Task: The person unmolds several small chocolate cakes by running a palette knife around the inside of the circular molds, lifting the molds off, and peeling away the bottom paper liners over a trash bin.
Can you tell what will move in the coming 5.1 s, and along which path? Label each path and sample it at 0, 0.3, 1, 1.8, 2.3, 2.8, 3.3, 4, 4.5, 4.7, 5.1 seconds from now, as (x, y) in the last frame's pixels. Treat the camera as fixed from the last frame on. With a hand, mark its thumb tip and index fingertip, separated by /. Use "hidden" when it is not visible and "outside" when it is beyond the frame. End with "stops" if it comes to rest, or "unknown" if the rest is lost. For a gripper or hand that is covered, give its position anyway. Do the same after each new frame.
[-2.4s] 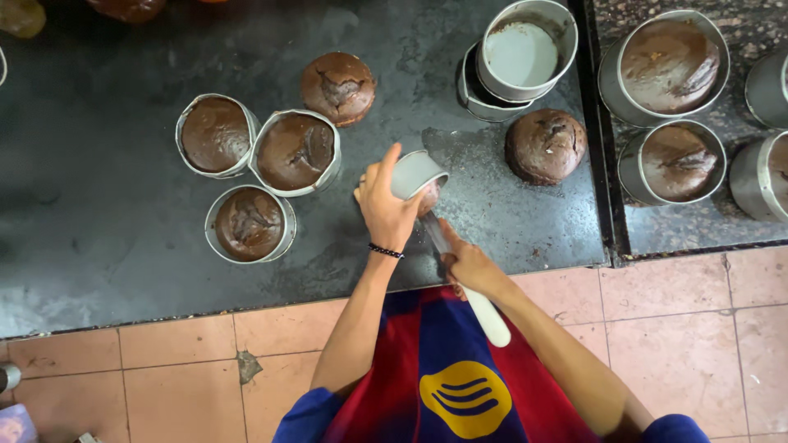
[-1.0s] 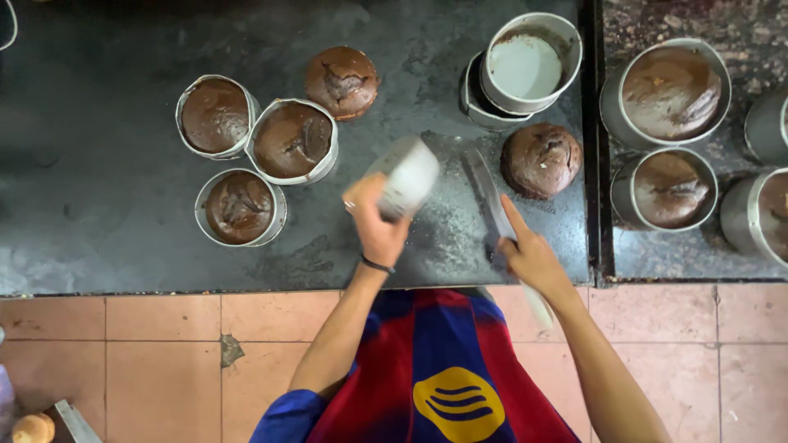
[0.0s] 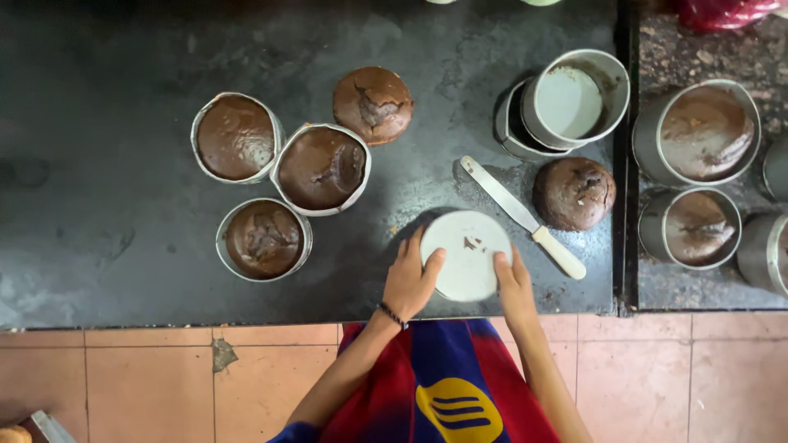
round metal cake mold: (465, 255) (464, 264) (450, 265) (479, 251) (557, 55) (575, 50) stops
small chocolate cake: hidden hidden hidden (462, 204) (462, 204) (462, 204) (454, 224) (590, 399) outside outside outside
round brown paper liner: hidden hidden hidden hidden (555, 199) (555, 199) (488, 229) outside outside outside outside
left hand: (440, 257)/(420, 231) (436, 258)/(417, 234) (429, 254)/(410, 230) (455, 233)/(469, 213) (593, 91)/(595, 91) (441, 150)/(430, 128) (395, 214)/(434, 203) (579, 354)/(591, 365) outside outside outside
right hand: (502, 258)/(499, 241) (496, 269)/(498, 250) (486, 269)/(494, 242) (546, 242)/(548, 209) (562, 230)/(557, 215) (507, 223)/(503, 206) (504, 239)/(503, 218) (616, 400)/(622, 401) outside outside outside

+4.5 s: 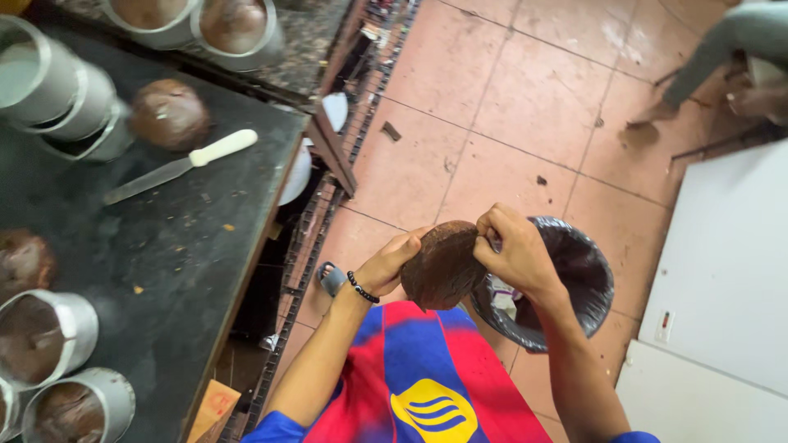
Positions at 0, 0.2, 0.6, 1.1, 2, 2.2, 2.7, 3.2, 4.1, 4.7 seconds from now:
palette knife with white handle: (181, 166) (181, 166) (181, 166) (181, 166) (181, 166) (181, 166) (222, 212) (237, 213) (225, 290) (254, 306)
small chocolate cake: (443, 265) (533, 258) (612, 245) (591, 214) (294, 306) (203, 359) (57, 400) (31, 334) outside outside
round metal cake mold: (78, 411) (78, 411) (78, 411) (78, 411) (78, 411) (78, 411) (78, 411) (78, 411) (167, 408) (131, 330)
small chocolate cake: (68, 416) (68, 416) (68, 416) (68, 416) (68, 416) (68, 416) (68, 416) (68, 416) (161, 414) (137, 336)
round brown paper liner: (448, 266) (592, 252) (726, 256) (702, 274) hidden hidden hidden hidden hidden hidden
left hand: (413, 239)/(454, 234) (495, 221)/(521, 236) (549, 212)/(583, 229) (518, 194)/(550, 202) (274, 307)/(298, 270) (208, 363)/(230, 315) (156, 353)/(134, 335) (165, 272)/(105, 285) outside (110, 359)/(78, 354)
right hand: (480, 240)/(486, 233) (565, 248)/(573, 242) (658, 292)/(664, 288) (671, 280)/(675, 269) (372, 249)/(355, 229) (287, 245)/(266, 231) (262, 212)/(243, 195) (238, 234)/(218, 224) (223, 312)/(221, 308) (253, 321)/(210, 293)

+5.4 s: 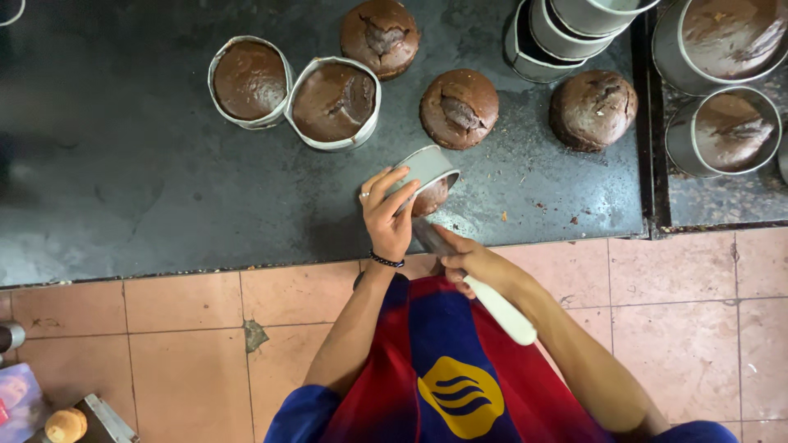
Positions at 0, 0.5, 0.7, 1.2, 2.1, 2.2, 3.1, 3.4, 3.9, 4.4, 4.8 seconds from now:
palette knife with white handle: (465, 276) (460, 283) (463, 278) (461, 281) (459, 273) (459, 275) (527, 173) (544, 177) stops
round metal cake mold: (426, 177) (413, 195) (421, 183) (409, 188) (418, 183) (417, 180) (425, 198) (438, 202) (449, 213) (455, 210) (461, 207)
small chocolate cake: (431, 196) (419, 211) (430, 197) (418, 205) (425, 198) (425, 195) hidden hidden hidden hidden hidden
left hand: (415, 194)/(416, 182) (416, 203)/(387, 162) (428, 195)/(396, 159) (416, 203)/(375, 164) (425, 190)/(390, 150) (424, 188)/(389, 148) (440, 240)/(451, 218) (455, 257)/(450, 219) (403, 209)/(394, 186) (414, 210)/(399, 194) (413, 210)/(403, 190)
right hand: (445, 263)/(432, 223) (448, 268)/(442, 224) (448, 268)/(441, 225) (441, 266)/(434, 226) (450, 261)/(442, 219) (443, 262)/(435, 225) (511, 185)/(515, 163) (472, 197)/(460, 187) (483, 214)/(482, 188) (481, 211)/(488, 186) (482, 213)/(496, 178)

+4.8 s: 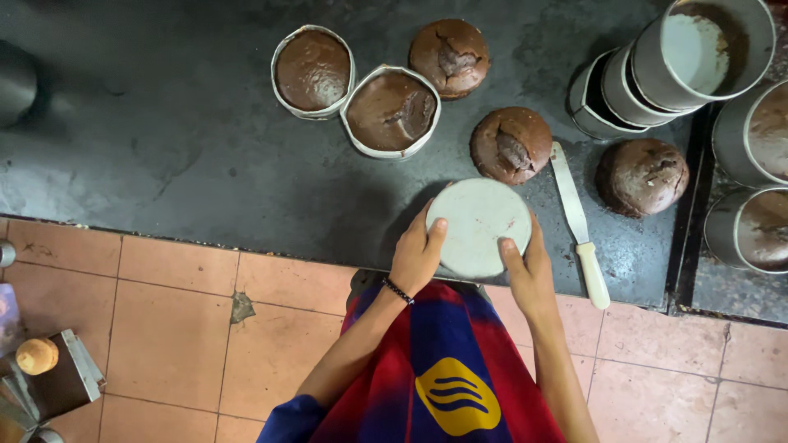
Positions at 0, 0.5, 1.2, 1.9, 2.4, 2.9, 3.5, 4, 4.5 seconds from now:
round metal cake mold: (478, 228) (422, 217) (364, 173) stops
small chocolate cake: hidden (480, 233) (459, 227) (496, 290) (548, 390) outside outside outside outside
round brown paper liner: hidden (482, 234) (462, 228) (496, 295) (552, 399) outside outside outside hidden
left hand: (441, 223)/(432, 201) (389, 227)/(391, 215) (426, 218)/(431, 200) (458, 241)/(493, 266) (549, 340)/(565, 371) outside outside outside (575, 396)/(599, 423)
right hand: (507, 240)/(527, 208) (524, 230)/(532, 197) (491, 235)/(503, 206) (554, 293)/(566, 280) (605, 428)/(619, 433) outside outside outside outside

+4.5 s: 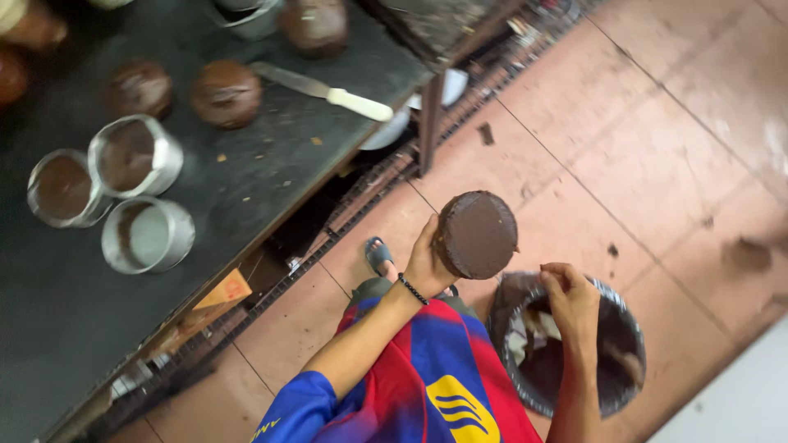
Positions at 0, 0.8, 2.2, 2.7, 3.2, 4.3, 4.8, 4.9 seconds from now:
palette knife with white handle: (320, 90) (334, 107) (363, 72) (353, 76) (310, 107) (294, 190) (298, 202) (292, 203)
small chocolate cake: (225, 94) (225, 94) (169, 97) (166, 82) (107, 79) stops
small chocolate cake: (475, 235) (245, 186) (245, 75) stops
dented metal cake mold: (134, 156) (134, 156) (134, 156) (134, 156) (134, 156) (149, 165) (165, 165) (172, 168)
small chocolate cake: (126, 155) (126, 155) (126, 155) (126, 155) (126, 155) (174, 171) (190, 175) (196, 177)
left hand: (434, 214)/(471, 212) (266, 211)/(257, 181) (183, 125)/(188, 108) (255, 112)/(213, 94) (184, 228)/(162, 233) (162, 185)/(132, 162) (174, 193)/(152, 174) (184, 199)/(162, 181)
right hand: (548, 274)/(548, 269) (357, 134)/(347, 105) (364, 111)/(359, 88) (359, 120)/(351, 94) (326, 142)/(313, 125) (291, 193)/(257, 160) (274, 204)/(255, 185) (263, 211)/(252, 199)

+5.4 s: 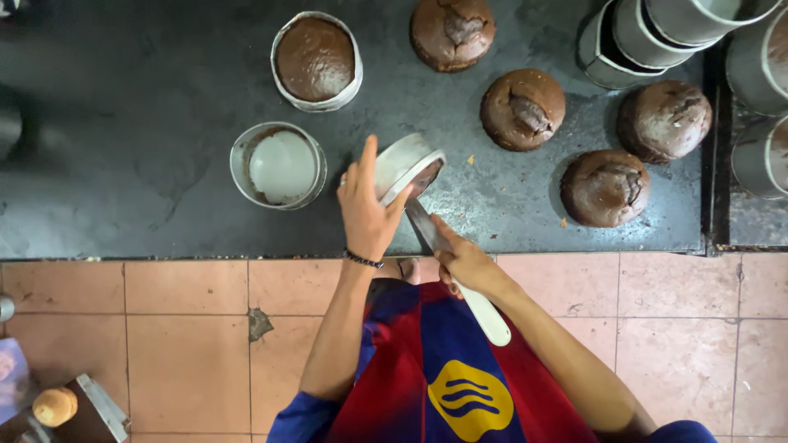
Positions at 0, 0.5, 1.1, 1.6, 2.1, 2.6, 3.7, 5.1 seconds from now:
palette knife with white handle: (448, 265) (450, 262) (447, 263) (454, 270) (475, 282) (505, 155) stops
dented metal cake mold: (408, 171) (403, 167) (404, 169) (408, 178) (392, 168) (440, 189) (462, 199) (446, 167)
small chocolate cake: (424, 180) (411, 176) (414, 182) (416, 191) (398, 174) hidden hidden hidden
left hand: (411, 190)/(371, 148) (390, 190)/(359, 161) (409, 196)/(369, 162) (404, 184)/(374, 152) (366, 179)/(349, 160) (460, 234)/(471, 216) (432, 204)/(404, 176) (426, 170)/(397, 146)
right hand: (439, 259)/(433, 218) (428, 250)/(408, 227) (424, 255)/(407, 230) (442, 258)/(437, 217) (472, 276)/(447, 248) (484, 194)/(489, 170) (497, 203)/(502, 176) (477, 189)/(489, 152)

